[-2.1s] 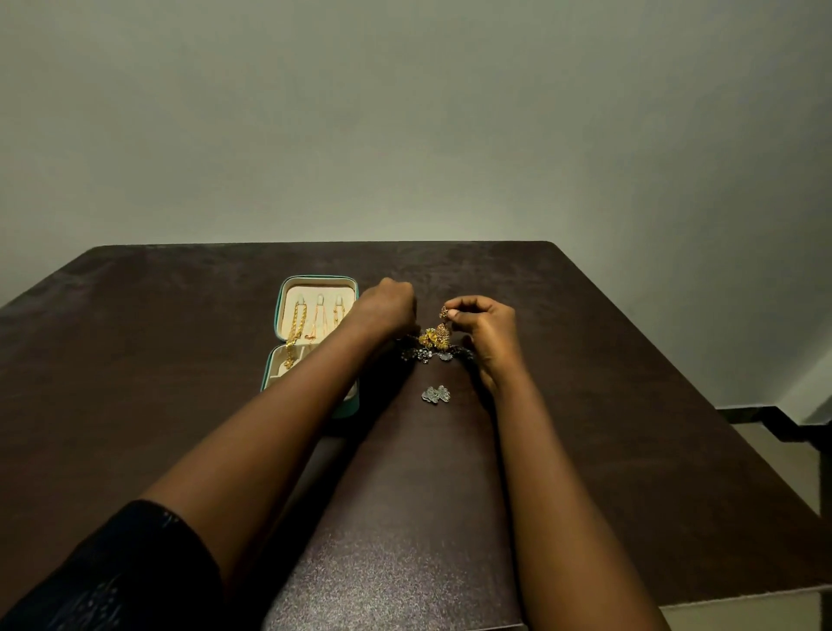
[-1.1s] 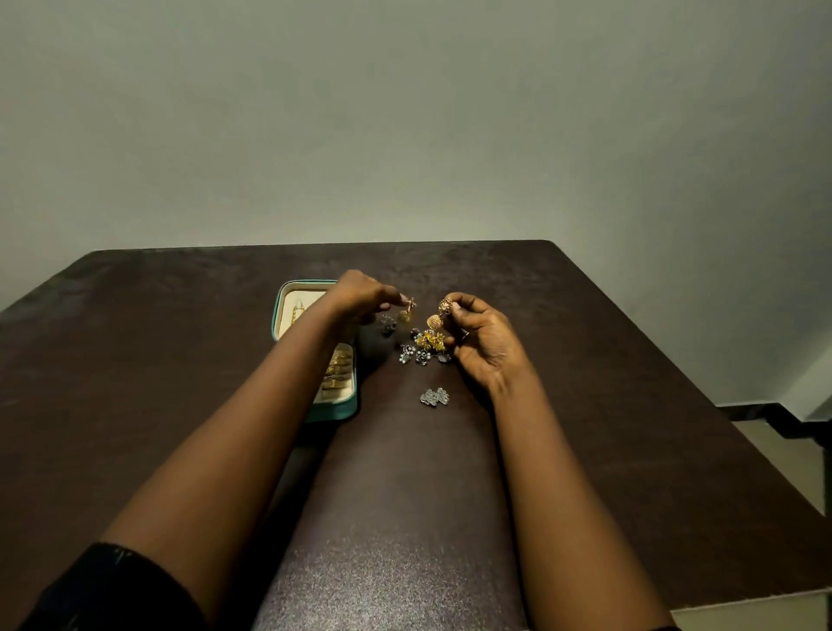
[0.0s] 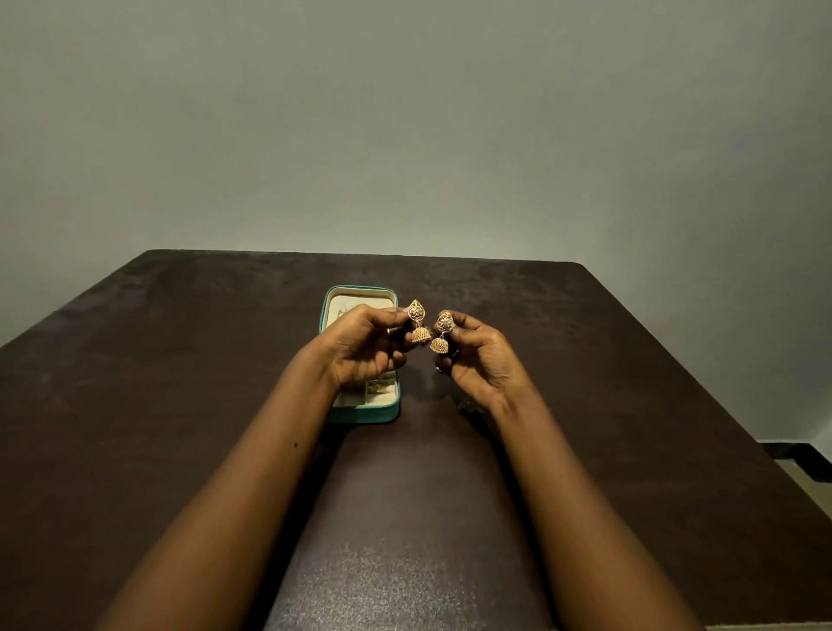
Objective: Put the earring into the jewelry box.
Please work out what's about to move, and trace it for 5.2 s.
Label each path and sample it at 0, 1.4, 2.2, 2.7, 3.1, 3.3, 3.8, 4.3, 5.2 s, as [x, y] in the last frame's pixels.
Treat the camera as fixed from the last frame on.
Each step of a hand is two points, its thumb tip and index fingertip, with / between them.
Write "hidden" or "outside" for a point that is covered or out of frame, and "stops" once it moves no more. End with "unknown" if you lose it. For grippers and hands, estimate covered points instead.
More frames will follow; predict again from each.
gold bell earring: [442, 334] [334, 361] [339, 364] [334, 365] stops
gold bell earring: [419, 323] [328, 363] stops
left hand: [407, 321]/[417, 318] [318, 341]/[322, 343] [320, 349]/[322, 345] [317, 342]/[323, 340] [311, 358]/[324, 358] [322, 351]/[325, 348] [320, 348]/[324, 341] [338, 363]/[333, 353] [428, 333]/[428, 326]
right hand: [440, 333]/[437, 318] [349, 349]/[330, 346] [353, 349]/[340, 347] [345, 345]/[333, 346] [338, 343]/[335, 354] [334, 341]/[334, 344] [364, 349]/[344, 338] [361, 349]/[350, 342] [478, 326]/[480, 322]

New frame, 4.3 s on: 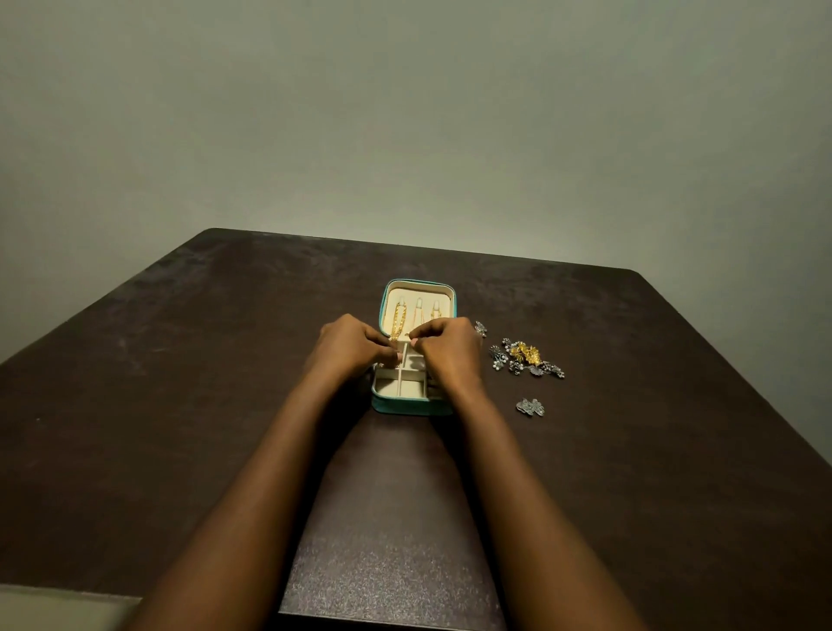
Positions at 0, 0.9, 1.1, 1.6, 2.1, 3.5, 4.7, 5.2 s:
green and gold earring: [532, 355] [532, 355] [532, 355] [539, 350] [546, 343] [585, 323] [533, 318] [522, 315]
green and gold earring: [519, 350] [519, 350] [519, 350] [519, 350] [519, 350] [529, 336] [500, 317] [469, 318]
left hand: [399, 353]/[392, 342] [493, 331]/[491, 323] [501, 333]/[505, 329] [525, 336]/[517, 332] [516, 329]/[520, 323] [531, 331]/[526, 324] [497, 302]/[506, 311] [471, 297]/[479, 312]
right hand: [422, 341]/[410, 333] [540, 328]/[541, 324] [531, 337]/[533, 334] [531, 347]/[533, 349] [545, 330]/[542, 336] [572, 328]/[585, 306] [523, 329]/[532, 307] [517, 305]/[523, 298]

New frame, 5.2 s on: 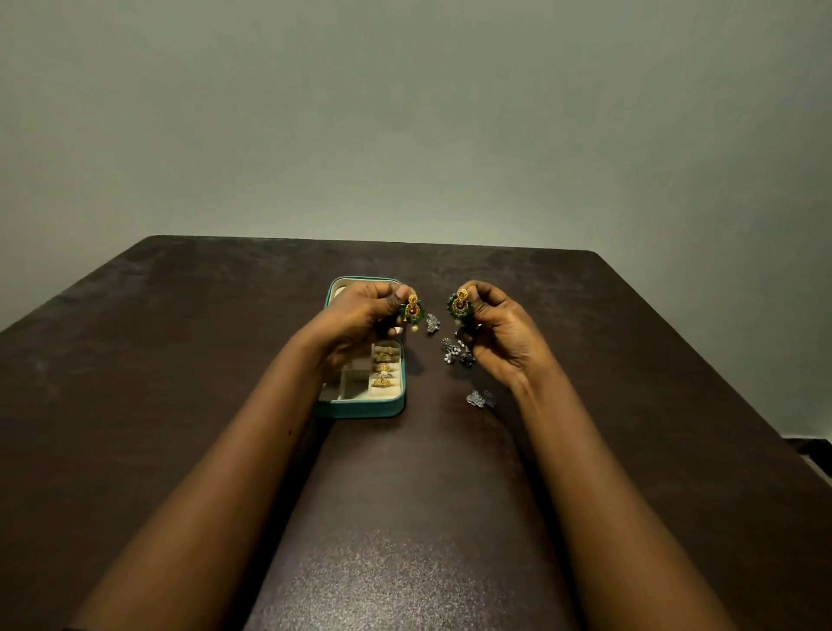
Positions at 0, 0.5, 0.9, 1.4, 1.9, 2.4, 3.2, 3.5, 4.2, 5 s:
green and gold earring: [460, 304] [414, 339] [389, 347] [387, 345] [387, 345] [387, 345] [355, 347] [356, 347] [361, 351] [360, 358]
green and gold earring: [411, 311] [346, 329] [360, 346] [359, 353] [356, 359] [358, 360] hidden hidden hidden hidden
left hand: [410, 290]/[419, 304] [352, 306]/[362, 318] [359, 327]/[360, 329] [364, 336]/[365, 342] [375, 340]/[364, 336] [373, 346]/[362, 338] [356, 334]/[351, 335] [354, 337]/[353, 336] [361, 342]/[354, 335] [368, 327]/[365, 326]
right hand: [459, 294]/[462, 287] [419, 328]/[411, 327] [399, 334]/[390, 333] [394, 332]/[385, 334] [395, 332]/[386, 334] [396, 334]/[388, 336] [371, 334]/[357, 341] [362, 331]/[356, 332] [370, 335]/[366, 334] [429, 352]/[424, 341]

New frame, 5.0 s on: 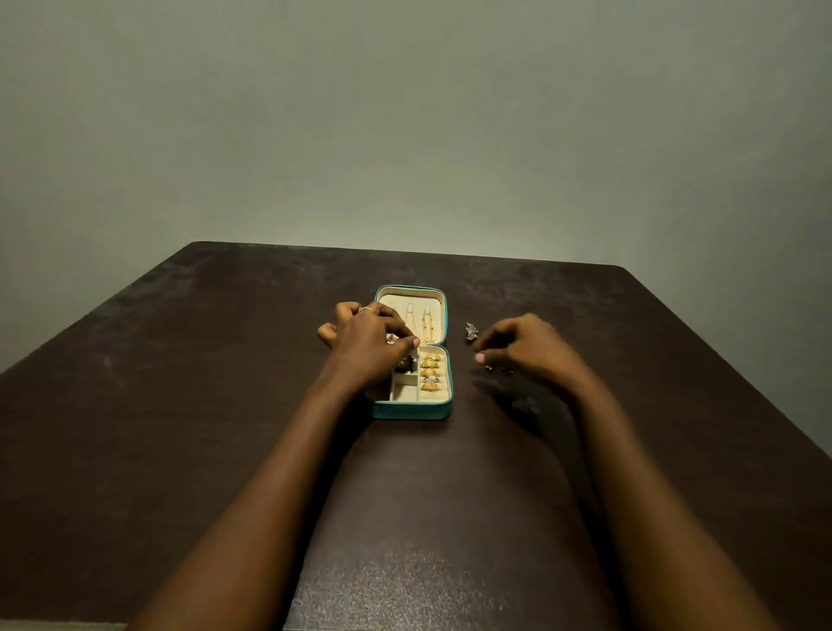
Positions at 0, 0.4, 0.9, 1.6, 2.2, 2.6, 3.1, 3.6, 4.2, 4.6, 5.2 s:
silver bell earring: [525, 406] [526, 406] [538, 348] [547, 339] [547, 338] [550, 336] [550, 334] [541, 329] [507, 325] [480, 342] [474, 344]
silver bell earring: [471, 332] [471, 332] hidden hidden [472, 333] [478, 340] [486, 334] [487, 311] [428, 329] [433, 327] [448, 339]
left hand: [418, 334]/[413, 333] [471, 340]/[470, 334] [485, 344]/[491, 335] [498, 338]/[489, 330] [472, 322]/[467, 313] [486, 331]/[454, 305] [489, 331]/[474, 320] [491, 313]/[493, 305] [423, 310]/[426, 316] [432, 318]/[442, 321] [449, 333]/[457, 338]
right hand: [477, 360]/[471, 349] [512, 405]/[514, 398] [535, 342]/[539, 346] [542, 333]/[549, 331] [541, 333]/[552, 332] [545, 331]/[558, 332] [546, 329]/[558, 329] [541, 326]/[549, 323] [505, 315]/[513, 319] [473, 348]/[477, 333] [464, 341]/[457, 332]

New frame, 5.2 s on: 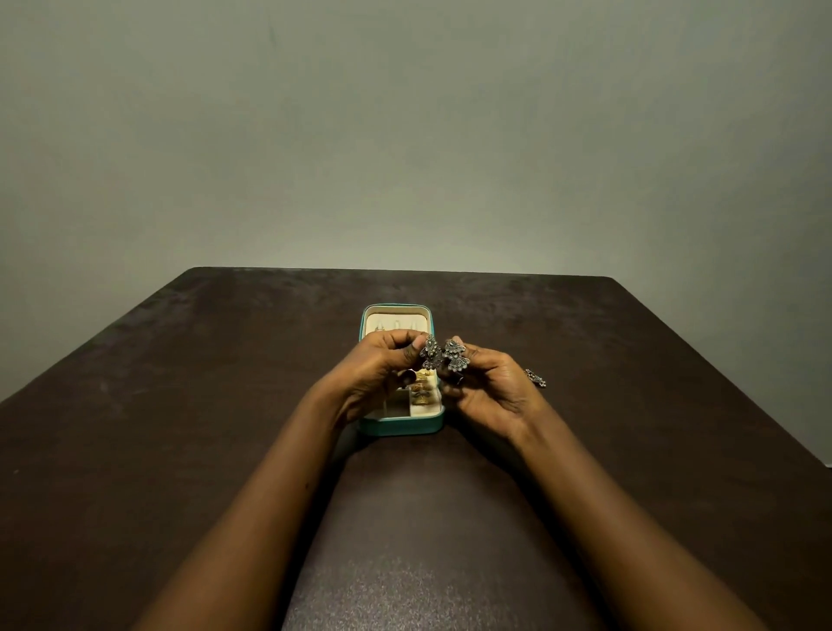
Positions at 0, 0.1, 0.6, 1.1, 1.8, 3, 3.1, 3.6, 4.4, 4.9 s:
silver bell earring: [455, 356] [453, 359] [419, 374] [377, 400] [379, 386] [373, 403] [373, 403] [372, 406] hidden hidden
silver bell earring: [430, 353] [424, 351] [395, 367] [371, 399] [366, 401] [364, 408] [364, 408] [364, 408] hidden hidden
left hand: [431, 346]/[439, 352] [427, 343]/[435, 347] [388, 356]/[395, 356] [369, 390]/[370, 386] [377, 396]/[372, 387] [365, 386]/[366, 384] [369, 395]/[368, 392] [373, 381]/[364, 384] [404, 374]/[402, 370] [448, 354]/[465, 353]
right hand: [447, 354]/[439, 346] [443, 351]/[434, 347] [424, 355]/[423, 355] [364, 381]/[374, 385] [382, 365]/[388, 367] [365, 379]/[373, 385] [371, 379]/[382, 377] [388, 376]/[387, 377] [419, 369]/[416, 366] [515, 357]/[519, 357]

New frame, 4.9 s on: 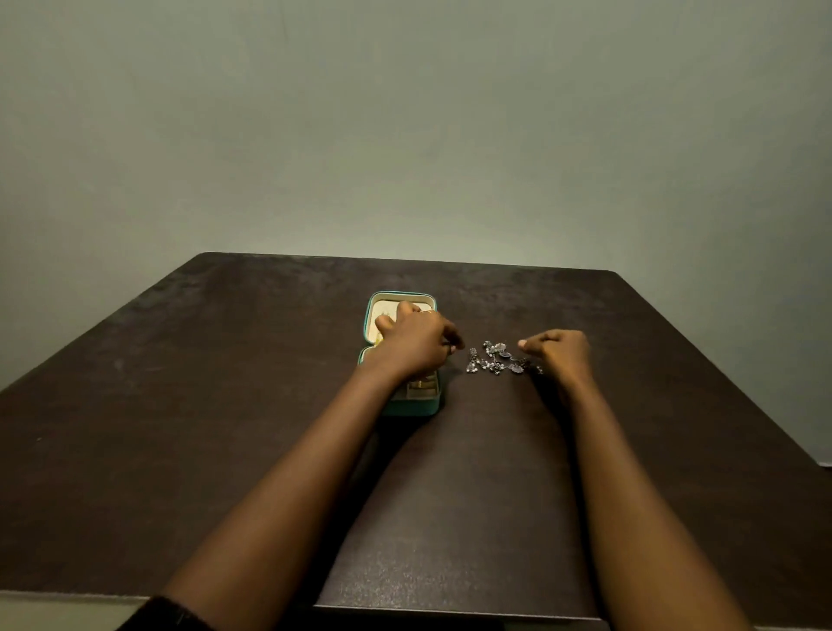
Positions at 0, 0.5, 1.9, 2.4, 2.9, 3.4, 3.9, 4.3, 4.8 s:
silver chain dangle earring: [523, 367] [516, 364] [546, 322] [539, 318] [521, 319] [524, 318] [530, 366] [512, 367] [512, 367]
silver chain dangle earring: [473, 362] [473, 363] [481, 316] [496, 322] [495, 323] [492, 318] [478, 315] [472, 315] [465, 314]
left hand: [450, 342]/[466, 341] [466, 340]/[467, 330] [485, 293]/[492, 292] [497, 296]/[507, 297] [492, 303]/[509, 293] [492, 301]/[505, 286] [476, 301]/[484, 286] [474, 303]/[473, 291] [466, 303]/[467, 289]
right hand: [516, 346]/[519, 347] [512, 366]/[514, 357] [556, 301]/[557, 308] [545, 285]/[536, 292] [523, 287]/[512, 297] [525, 287]/[519, 294] [520, 338]/[525, 350] [511, 339]/[511, 340] [494, 329]/[496, 331]

